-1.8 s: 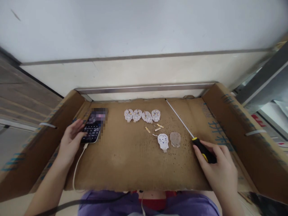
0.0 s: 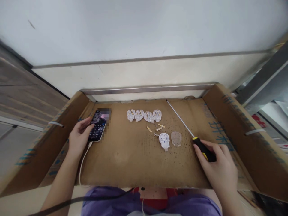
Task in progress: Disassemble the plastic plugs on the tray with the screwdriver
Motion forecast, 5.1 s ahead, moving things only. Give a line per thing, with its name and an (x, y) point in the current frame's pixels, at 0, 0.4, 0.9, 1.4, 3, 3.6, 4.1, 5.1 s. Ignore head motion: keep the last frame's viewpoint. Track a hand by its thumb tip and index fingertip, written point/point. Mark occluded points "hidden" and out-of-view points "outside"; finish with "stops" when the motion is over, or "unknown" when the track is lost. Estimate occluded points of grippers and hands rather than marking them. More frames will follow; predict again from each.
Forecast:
left hand: (93, 124)/(90, 119) (89, 124)/(82, 117) (157, 150)/(162, 142) (89, 124)/(88, 118) (96, 125)/(90, 117) (89, 130)/(87, 121) (94, 128)/(90, 120) (91, 129)/(87, 119)

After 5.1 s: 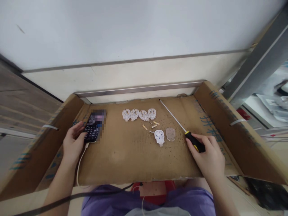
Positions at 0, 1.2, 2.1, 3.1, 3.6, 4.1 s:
black and yellow screwdriver: (188, 134) (188, 135) (187, 135) (193, 131) stops
left hand: (86, 131)/(82, 122) (90, 131)/(83, 122) (106, 130)/(97, 116) (149, 134)/(151, 132) (72, 125)/(65, 117) (92, 133)/(83, 121)
right hand: (188, 140)/(193, 135) (188, 140)/(193, 136) (189, 140)/(193, 136) (164, 137)/(168, 124) (199, 145)/(204, 135) (196, 145)/(200, 137)

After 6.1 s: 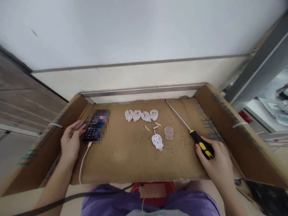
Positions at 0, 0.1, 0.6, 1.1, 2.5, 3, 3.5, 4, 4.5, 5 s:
left hand: (83, 129)/(82, 121) (82, 129)/(82, 122) (89, 127)/(86, 121) (91, 125)/(87, 120) (97, 129)/(86, 120) (96, 129)/(87, 120) (95, 130)/(88, 121) (92, 130)/(85, 121) (94, 127)/(85, 120) (105, 132)/(84, 117)

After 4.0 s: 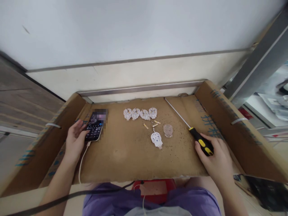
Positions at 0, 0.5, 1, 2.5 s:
left hand: (90, 129)/(83, 120) (92, 126)/(83, 120) (104, 132)/(81, 116) (101, 135)/(78, 123)

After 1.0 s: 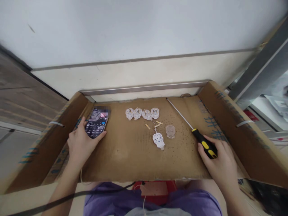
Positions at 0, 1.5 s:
left hand: (106, 131)/(84, 115) (103, 135)/(80, 122)

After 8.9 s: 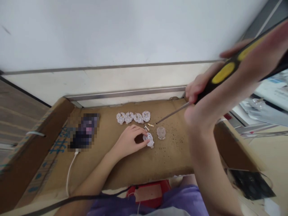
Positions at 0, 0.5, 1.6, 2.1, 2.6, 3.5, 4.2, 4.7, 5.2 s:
black and yellow screwdriver: hidden hidden (212, 115) hidden hidden (215, 125) (214, 125) (233, 133) (235, 128)
left hand: (149, 141)/(147, 137) (143, 134)/(143, 131) (149, 127)/(148, 127) (148, 128)/(148, 127) (162, 133)/(163, 133) (160, 137)/(161, 136) (162, 137)/(163, 138) stops

